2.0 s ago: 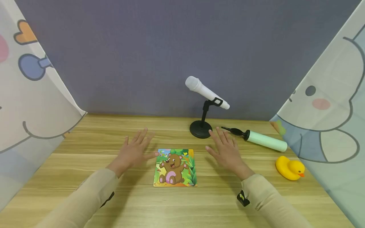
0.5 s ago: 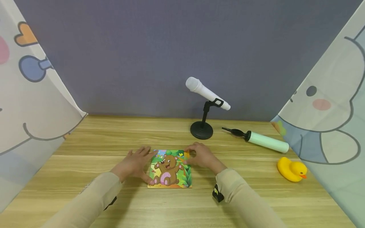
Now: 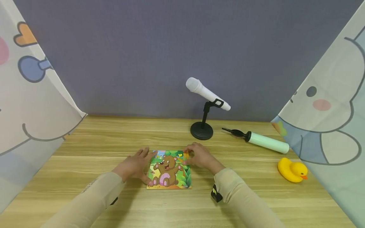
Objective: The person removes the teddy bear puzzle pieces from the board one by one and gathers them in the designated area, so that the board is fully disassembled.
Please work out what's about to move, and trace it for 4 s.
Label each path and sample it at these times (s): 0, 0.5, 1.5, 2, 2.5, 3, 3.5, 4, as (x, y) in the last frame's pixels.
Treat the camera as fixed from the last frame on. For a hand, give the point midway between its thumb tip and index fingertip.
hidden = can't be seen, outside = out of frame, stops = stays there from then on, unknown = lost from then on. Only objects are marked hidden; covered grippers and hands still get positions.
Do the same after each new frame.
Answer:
green puzzle piece with yellow bird: (181, 157) (181, 157) (185, 156) (205, 156) stops
right hand: (182, 161) (183, 161) (189, 159) (208, 158) (211, 159) (210, 158) (192, 165) (183, 173)

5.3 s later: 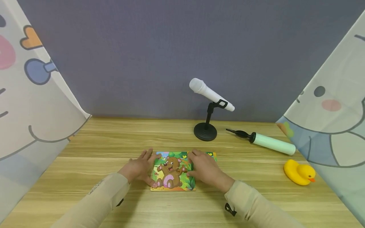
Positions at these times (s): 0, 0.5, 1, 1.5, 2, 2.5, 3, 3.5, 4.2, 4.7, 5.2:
puzzle piece with bear paw: (185, 170) (184, 169) (187, 167) (187, 168) (197, 165) (221, 157) (228, 157) stops
right hand: (188, 175) (185, 177) (189, 173) (188, 174) (201, 168) (225, 160) (232, 161) (232, 162) (209, 168) (190, 182) (187, 186)

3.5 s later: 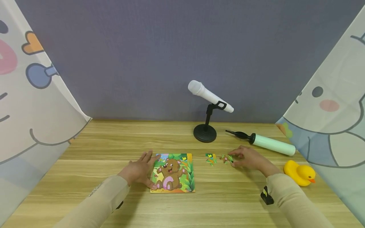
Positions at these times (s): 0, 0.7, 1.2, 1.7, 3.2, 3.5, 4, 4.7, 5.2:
puzzle piece with green leaves: (185, 183) (185, 183) (185, 183) (186, 183) (186, 181) (190, 177) (214, 165) (240, 160) (242, 160)
right hand: (231, 163) (208, 170) (190, 183) (186, 188) (189, 184) (193, 181) (216, 170) (245, 164) (247, 165)

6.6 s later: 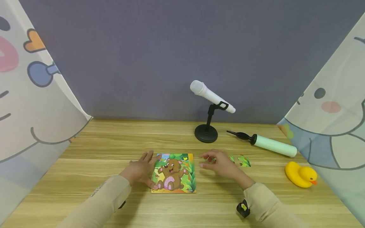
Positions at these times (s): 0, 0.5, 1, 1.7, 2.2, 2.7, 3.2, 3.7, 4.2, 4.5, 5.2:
puzzle piece with bear forehead: (174, 161) (174, 161) (174, 161) (174, 161) (174, 161) (174, 160) (175, 160) (176, 159) (176, 159) (177, 158) (201, 160)
right hand: (200, 164) (181, 165) (178, 168) (176, 165) (175, 165) (175, 165) (177, 166) (177, 161) (177, 161) (178, 160) (203, 164)

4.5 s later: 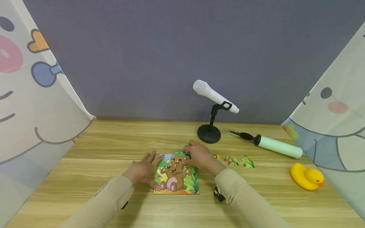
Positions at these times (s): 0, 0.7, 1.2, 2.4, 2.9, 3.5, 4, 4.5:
puzzle piece with bear forehead: (180, 158) (204, 161) (217, 174) stops
right hand: (181, 161) (206, 165) (220, 178) (211, 172) (185, 172) (179, 177) (180, 177) (184, 174)

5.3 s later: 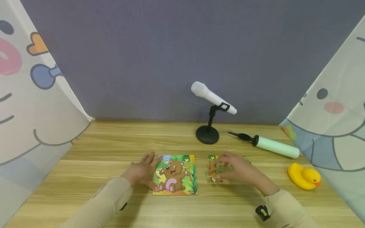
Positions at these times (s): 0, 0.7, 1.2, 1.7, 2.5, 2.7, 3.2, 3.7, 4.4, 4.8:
brown puzzle piece with bear mouth: (213, 170) (236, 176) stops
puzzle piece with pink bear belly: (175, 186) (175, 186) (175, 186) (175, 186) (175, 186) (175, 186) (175, 185) (176, 183) (178, 181) (185, 177)
right hand: (215, 174) (241, 181) (241, 183) (230, 174) (190, 178) (181, 182) (176, 190) (178, 188) (179, 186) (188, 182)

